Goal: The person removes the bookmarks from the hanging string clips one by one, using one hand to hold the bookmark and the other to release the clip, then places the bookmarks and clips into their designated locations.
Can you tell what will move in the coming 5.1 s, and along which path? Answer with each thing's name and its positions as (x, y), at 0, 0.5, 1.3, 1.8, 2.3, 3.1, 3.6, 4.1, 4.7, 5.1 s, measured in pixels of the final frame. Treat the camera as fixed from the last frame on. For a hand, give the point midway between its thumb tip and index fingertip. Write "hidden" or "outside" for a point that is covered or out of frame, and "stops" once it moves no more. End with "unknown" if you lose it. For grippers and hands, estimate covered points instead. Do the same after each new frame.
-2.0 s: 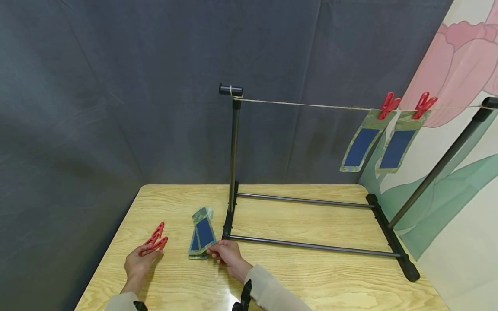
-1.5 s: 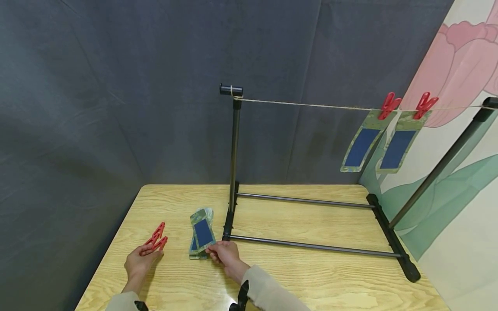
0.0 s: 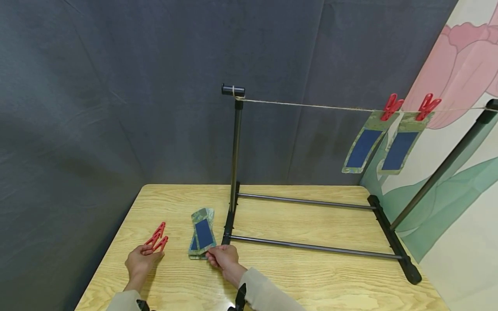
left hand: (162, 252) (162, 251) (159, 244) (163, 236) (172, 228) (184, 219) (188, 211) (192, 207) (198, 201) (203, 201)
right hand: (213, 250) (212, 249) (218, 236) (221, 234) (228, 223) (242, 213) (249, 208) (253, 206) (260, 201) (265, 201)

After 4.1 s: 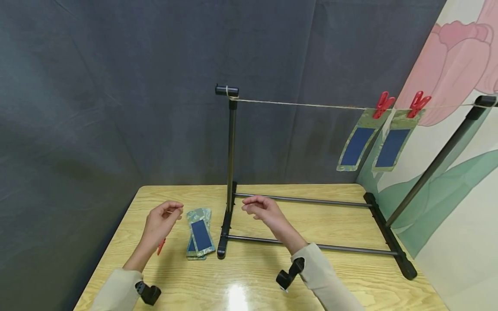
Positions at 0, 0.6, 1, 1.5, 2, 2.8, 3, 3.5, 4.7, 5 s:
left hand: (189, 207) (195, 202) (199, 201) (206, 196) (210, 189) (219, 179) (221, 177) (231, 164) (251, 143) (258, 139)
right hand: (249, 205) (256, 201) (260, 200) (268, 197) (274, 194) (287, 188) (291, 186) (298, 184) (319, 180) (323, 179)

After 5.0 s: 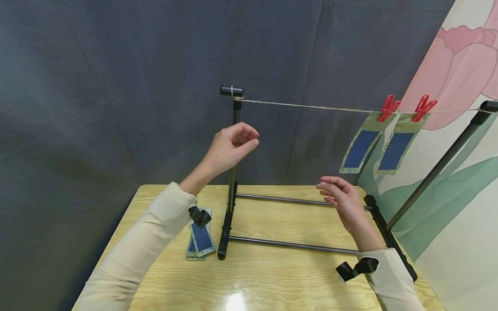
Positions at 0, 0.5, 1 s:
left hand: (263, 140) (274, 133) (287, 125)
right hand: (326, 181) (336, 179) (343, 178)

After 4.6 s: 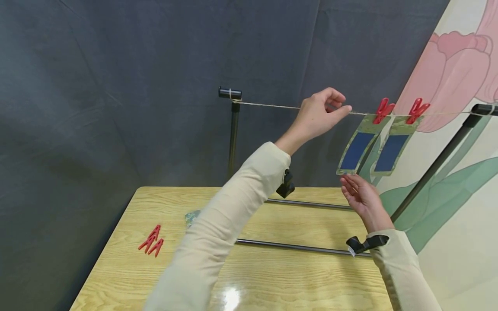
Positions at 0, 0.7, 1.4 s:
left hand: (353, 106) (367, 109) (377, 112)
right hand: (354, 173) (355, 174) (370, 178)

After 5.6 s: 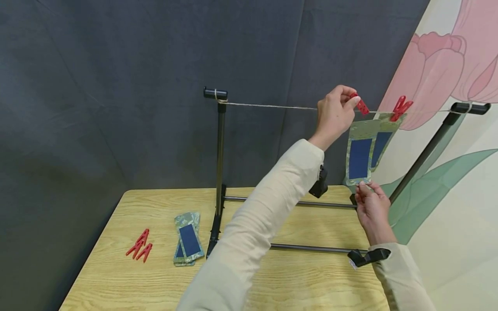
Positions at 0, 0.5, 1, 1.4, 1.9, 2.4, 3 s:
green and blue bookmark: (360, 155) (358, 153) (353, 150) (348, 150) (342, 152) (340, 153) (333, 157)
red clothespin: (360, 105) (362, 99) (359, 99) (354, 99) (345, 104) (333, 108) (319, 112)
left hand: (363, 96) (364, 91) (362, 91) (358, 93) (346, 99) (333, 104) (319, 110)
right hand: (367, 182) (364, 181) (360, 181) (357, 181) (352, 182) (350, 184) (349, 187)

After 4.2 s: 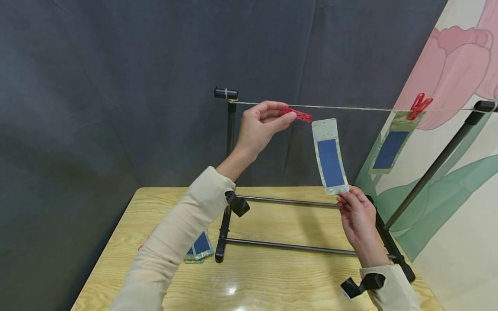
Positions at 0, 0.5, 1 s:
green and blue bookmark: (329, 158) (323, 160) (316, 165)
red clothespin: (298, 115) (282, 121) (275, 125)
left hand: (296, 113) (281, 119) (274, 124)
right hand: (348, 189) (341, 192) (335, 198)

